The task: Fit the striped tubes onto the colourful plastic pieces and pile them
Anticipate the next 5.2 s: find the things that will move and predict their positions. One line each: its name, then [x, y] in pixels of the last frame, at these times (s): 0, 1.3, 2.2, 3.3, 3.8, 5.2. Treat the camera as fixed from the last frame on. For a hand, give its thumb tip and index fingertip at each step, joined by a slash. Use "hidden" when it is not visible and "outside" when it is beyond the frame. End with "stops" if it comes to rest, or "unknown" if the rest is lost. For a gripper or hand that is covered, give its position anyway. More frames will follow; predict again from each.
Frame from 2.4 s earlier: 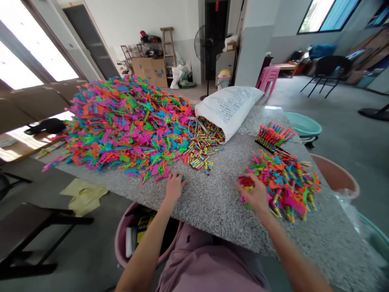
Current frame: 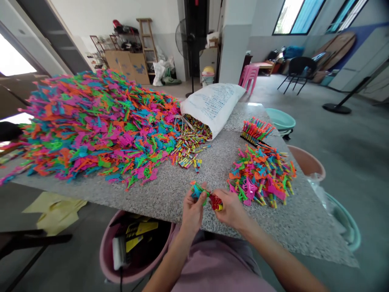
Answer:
bunch of striped tubes: [216, 203] [215, 186] [218, 193] [235, 180] [206, 187] [217, 204]
pink and green plastic piece: hidden [181, 187] [195, 199] [231, 189] hidden hidden
pink and green plastic piece: hidden hidden hidden [138, 180] [188, 190] [198, 197]
left hand: [206, 193]/[203, 189] [177, 189]/[178, 186] [200, 195]/[201, 196] [149, 181]/[150, 178] [187, 190]/[183, 183] [205, 191]/[200, 198]
right hand: [219, 206]/[213, 204] [207, 186]/[212, 186] [205, 197]/[210, 196] [231, 180]/[233, 177] [194, 189]/[195, 186] [219, 202]/[205, 197]

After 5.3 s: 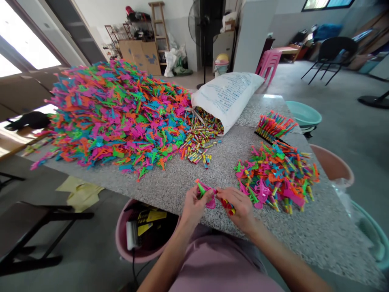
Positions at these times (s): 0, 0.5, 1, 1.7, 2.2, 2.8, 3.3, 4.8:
bunch of striped tubes: [228, 205] [263, 177] [215, 182] [231, 195] [232, 200] [275, 178] [237, 186] [234, 196]
pink and green plastic piece: [206, 194] [258, 193] hidden hidden hidden hidden hidden hidden
green and orange plastic piece: hidden [159, 164] [199, 184] [205, 198] [209, 200] hidden hidden hidden
blue and green plastic piece: hidden hidden hidden hidden hidden hidden [147, 169] [206, 197]
left hand: [214, 190]/[209, 196] [175, 165]/[168, 162] [192, 191]/[193, 184] [209, 196]/[207, 194] [213, 196]/[211, 194] [190, 167]/[183, 162] [154, 170]/[155, 168] [208, 193]/[205, 192]
right hand: [226, 202]/[215, 198] [259, 177]/[256, 172] [208, 181]/[207, 179] [219, 196]/[220, 192] [220, 200]/[221, 196] [268, 176]/[268, 169] [225, 185]/[227, 183] [222, 194]/[219, 193]

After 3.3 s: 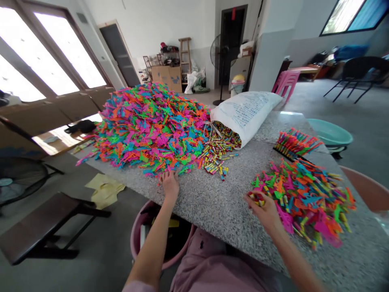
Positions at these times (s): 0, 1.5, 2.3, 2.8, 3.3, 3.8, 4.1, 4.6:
bunch of striped tubes: [258, 199] [256, 207] [255, 211] [281, 204] [254, 199] [244, 200] [253, 202] [258, 205]
blue and green plastic piece: [168, 173] [226, 205] [226, 207] [253, 191] hidden hidden hidden hidden
pink and green plastic piece: hidden hidden hidden hidden [194, 174] [226, 197] [229, 200] [231, 200]
left hand: [174, 174]/[175, 173] [229, 201]/[225, 200] [230, 203]/[227, 202] [228, 191]/[222, 182] [196, 175]/[196, 176] [228, 196]/[225, 195] [233, 200]/[231, 195] [238, 200]/[236, 195]
right hand: [245, 196]/[247, 195] [243, 203]/[240, 202] [243, 209]/[237, 204] [274, 199]/[270, 194] [242, 198]/[246, 193] [234, 199]/[229, 192] [243, 199]/[239, 196] [245, 202]/[242, 198]

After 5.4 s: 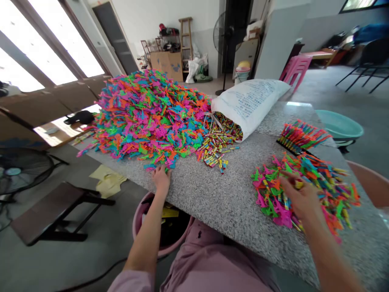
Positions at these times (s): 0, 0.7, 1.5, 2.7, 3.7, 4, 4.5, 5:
bunch of striped tubes: [297, 184] [228, 196] [245, 199] [247, 203] [313, 174] [278, 181] [227, 192] [238, 190]
pink and green plastic piece: [160, 166] [213, 194] [228, 201] [232, 199] hidden hidden hidden hidden
blue and pink plastic piece: hidden hidden hidden hidden hidden [170, 162] [199, 181] [223, 187]
left hand: [171, 170]/[167, 167] [219, 197]/[213, 191] [232, 196]/[229, 196] [240, 196]/[236, 196] [200, 172]/[191, 165] [176, 166]/[171, 162] [201, 183]/[193, 178] [227, 187]/[221, 182]
right hand: [281, 180]/[281, 173] [224, 197]/[221, 201] [245, 202]/[237, 190] [248, 208]/[238, 193] [305, 178]/[308, 168] [278, 188]/[279, 169] [224, 192]/[221, 185] [238, 192]/[231, 186]

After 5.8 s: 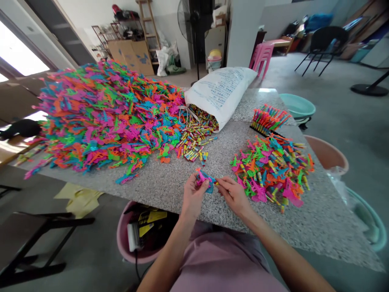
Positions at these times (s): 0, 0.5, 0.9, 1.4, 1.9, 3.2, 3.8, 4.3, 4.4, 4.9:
blue and pink plastic piece: [206, 181] [265, 152] hidden hidden hidden hidden hidden hidden hidden hidden
blue and pink plastic piece: [125, 178] [117, 182] [148, 177] [148, 177] [148, 177] [148, 177] [148, 177] [156, 189] [164, 188] [182, 195]
bunch of striped tubes: hidden hidden [191, 155] [197, 159] [204, 163] [204, 166] [210, 172] [205, 185] [202, 184] [214, 182]
left hand: [212, 181]/[208, 180] [144, 166]/[127, 163] [181, 163]/[169, 155] [191, 168]/[191, 160] [169, 166]/[169, 163] [194, 176]/[195, 174] [196, 179]/[197, 176] [158, 188]/[157, 188] [166, 192]/[166, 188] [189, 189]/[181, 183]
right hand: [216, 187]/[208, 181] [259, 155]/[263, 143] [194, 162]/[194, 154] [195, 168]/[189, 160] [179, 164]/[180, 160] [212, 170]/[205, 169] [201, 173]/[201, 175] [210, 187]/[203, 183] [208, 186]/[202, 184] [206, 184]/[207, 182]

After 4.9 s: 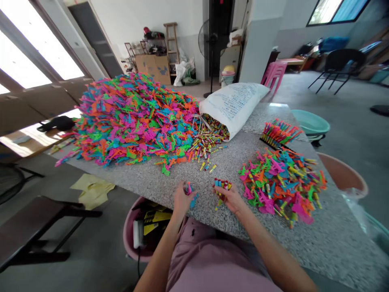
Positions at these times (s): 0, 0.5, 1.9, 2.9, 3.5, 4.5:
blue and pink plastic piece: [191, 195] [205, 189] [250, 162] hidden hidden hidden
bunch of striped tubes: [222, 186] [228, 189] [277, 178] [224, 207] [235, 193] [235, 204]
green, orange and pink plastic pieces: [166, 168] [166, 168] [166, 168] hidden [208, 182] [213, 184]
left hand: [198, 190]/[191, 184] [207, 186]/[203, 185] [207, 178]/[201, 170] unknown
right hand: [215, 186]/[216, 185] [220, 190]/[222, 189] [269, 175]/[269, 171] [228, 210]/[224, 207] [225, 194]/[224, 191] [232, 203]/[225, 196]

